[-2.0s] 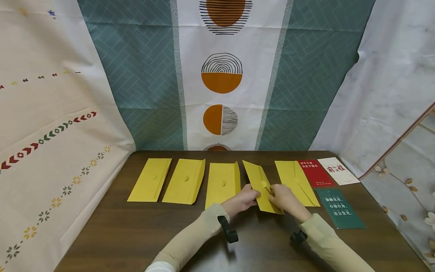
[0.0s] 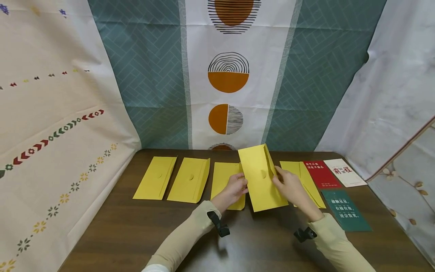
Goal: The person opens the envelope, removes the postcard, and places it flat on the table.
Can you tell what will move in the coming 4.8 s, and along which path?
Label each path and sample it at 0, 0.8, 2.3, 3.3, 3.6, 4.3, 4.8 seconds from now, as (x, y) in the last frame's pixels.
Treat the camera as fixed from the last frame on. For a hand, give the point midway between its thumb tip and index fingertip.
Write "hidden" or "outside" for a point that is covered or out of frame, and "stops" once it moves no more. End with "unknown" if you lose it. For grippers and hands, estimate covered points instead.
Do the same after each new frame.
dark green postcard: hidden hidden hidden (277, 169) (276, 169) (278, 167) (286, 164)
right hand: (273, 172) (280, 167) (267, 175) (273, 176) (278, 174) (287, 172) (297, 167)

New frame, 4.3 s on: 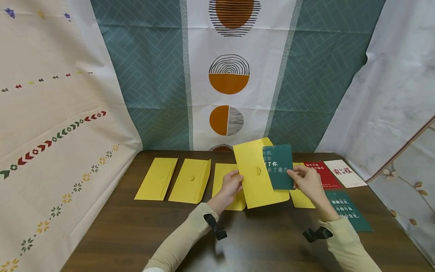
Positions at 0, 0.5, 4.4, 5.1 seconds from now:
yellow envelope: (259, 175) (261, 175) (267, 184) (268, 184)
dark green postcard: (279, 167) (287, 164) (369, 209) (374, 211)
left hand: (241, 174) (242, 173) (260, 207) (265, 186)
right hand: (287, 172) (297, 167) (365, 184) (331, 174)

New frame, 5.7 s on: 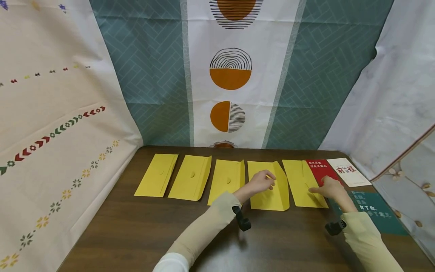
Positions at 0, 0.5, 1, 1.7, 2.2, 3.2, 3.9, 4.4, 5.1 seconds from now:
yellow envelope: (304, 183) (303, 183) (304, 182) (302, 180) (299, 179) (281, 175) (271, 175) stops
left hand: (274, 181) (279, 181) (280, 183) (296, 188) (299, 193) (273, 174) (260, 173) (255, 172) (257, 171)
right hand: (316, 189) (313, 195) (314, 193) (311, 194) (309, 188) (291, 174) (283, 170) (288, 164) (283, 173)

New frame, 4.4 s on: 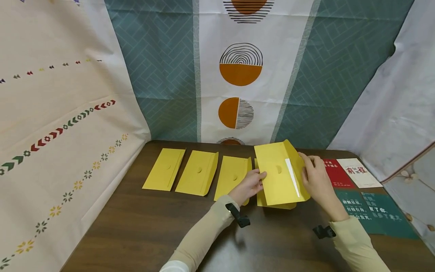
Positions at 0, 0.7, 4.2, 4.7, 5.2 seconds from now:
yellow envelope: (280, 173) (281, 172) (309, 182) (317, 185) (322, 187)
white postcard with dark lettering: (292, 177) (295, 178) hidden hidden (407, 261)
left hand: (263, 170) (264, 169) (290, 179) (297, 180) (302, 182)
right hand: (297, 163) (292, 171) unknown

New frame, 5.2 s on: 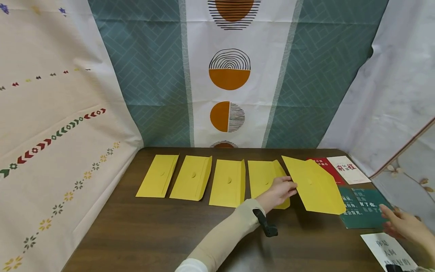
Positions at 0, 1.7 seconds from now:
yellow envelope: (313, 185) (305, 184)
left hand: (294, 181) (305, 205)

